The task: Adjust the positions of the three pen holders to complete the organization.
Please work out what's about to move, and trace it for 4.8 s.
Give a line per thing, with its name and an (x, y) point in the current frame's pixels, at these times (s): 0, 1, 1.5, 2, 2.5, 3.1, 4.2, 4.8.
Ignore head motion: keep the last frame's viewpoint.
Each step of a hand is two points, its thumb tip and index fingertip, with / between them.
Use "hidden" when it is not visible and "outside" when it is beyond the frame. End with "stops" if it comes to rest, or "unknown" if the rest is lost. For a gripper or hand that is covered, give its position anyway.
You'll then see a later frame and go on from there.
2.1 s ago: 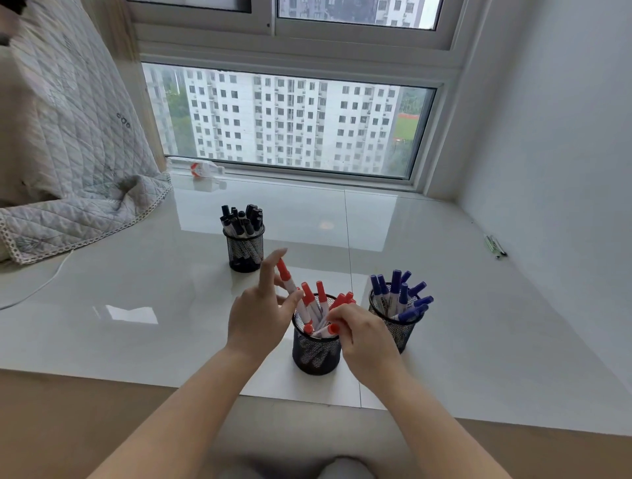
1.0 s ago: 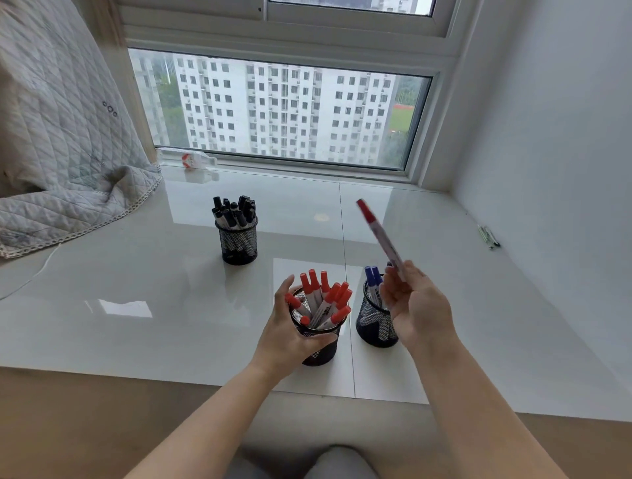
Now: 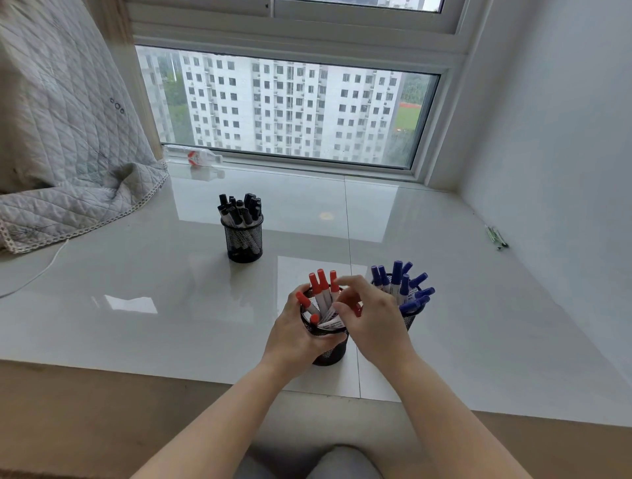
mesh pen holder with red markers: (326, 331) (189, 302) (182, 294) stops
mesh pen holder with black markers: (243, 237) (243, 237) (243, 236) (248, 247) (280, 308) (300, 335) stops
black-capped white marker: hidden hidden hidden hidden hidden hidden (288, 307) (244, 260)
black-capped white marker: hidden hidden hidden hidden hidden hidden (315, 295) (369, 247)
left hand: (350, 335)/(320, 286) (210, 301)/(158, 266) (206, 300)/(163, 272) (206, 299)/(166, 274) (195, 330)/(174, 312) (270, 318)/(270, 308) (289, 281)/(287, 282) (216, 287)/(222, 285)
right hand: (335, 299)/(333, 281) (264, 264)/(264, 260) (227, 247)/(263, 233) (233, 256)/(262, 242) (263, 326)/(292, 298) (287, 348)/(324, 304) (312, 281)/(319, 282) (363, 268)/(368, 261)

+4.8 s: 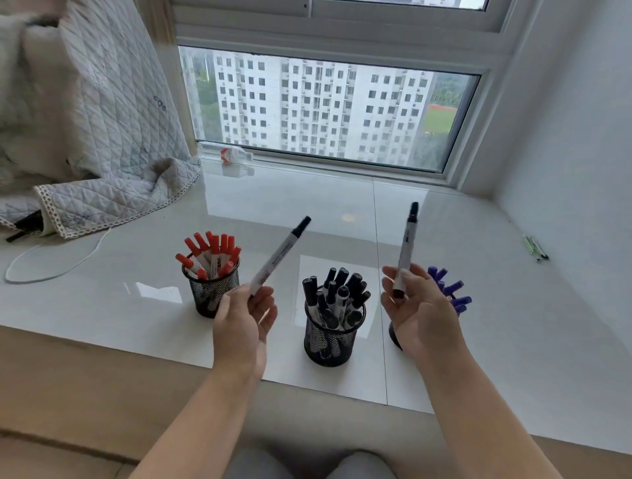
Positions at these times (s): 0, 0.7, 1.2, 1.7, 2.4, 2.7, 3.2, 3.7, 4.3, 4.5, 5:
black-capped white marker: (278, 257) (255, 275) (281, 281) (293, 284) (306, 290) (313, 296) (316, 302) hidden hidden hidden hidden
black-capped white marker: (406, 251) (389, 284) (383, 292) (364, 300) (359, 304) (358, 304) (357, 306) hidden hidden hidden hidden
black-capped white marker: hidden hidden hidden hidden hidden hidden hidden (338, 290) (334, 291) (335, 291) (378, 260)
left hand: (250, 281)/(256, 280) (286, 286)/(296, 292) (313, 301)/(301, 298) (309, 291)/(310, 300) (322, 306)/(316, 299) (329, 305)/(317, 305) (315, 270)/(318, 258) (323, 305)/(328, 292) (349, 335)/(312, 279) (355, 335)/(328, 283) (353, 332)/(326, 281)
right hand: (398, 272)/(404, 265) (368, 288)/(369, 296) (370, 283)/(384, 274) (370, 284)/(374, 290) (368, 287)/(364, 293) (368, 289)/(365, 294) (363, 291)/(362, 296) (359, 295)/(354, 296) (326, 283)/(327, 281) (326, 290)/(334, 293) (389, 232)/(385, 242)

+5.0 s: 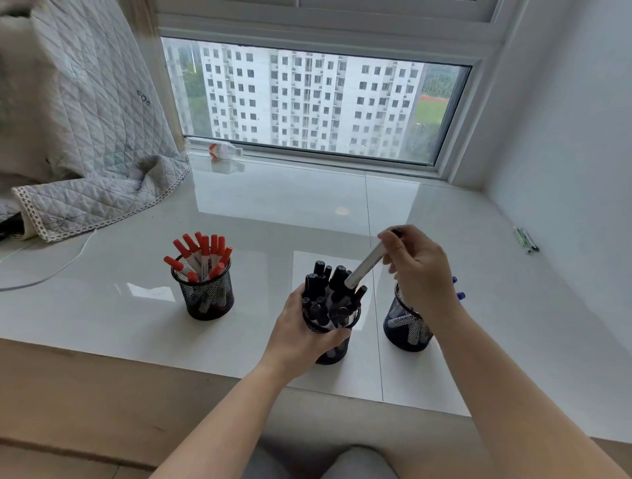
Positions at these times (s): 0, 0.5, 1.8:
black-capped white marker: (371, 260) (385, 232) (347, 286)
right hand: (382, 230)/(379, 241) (393, 250)/(386, 249) (353, 270)/(348, 249)

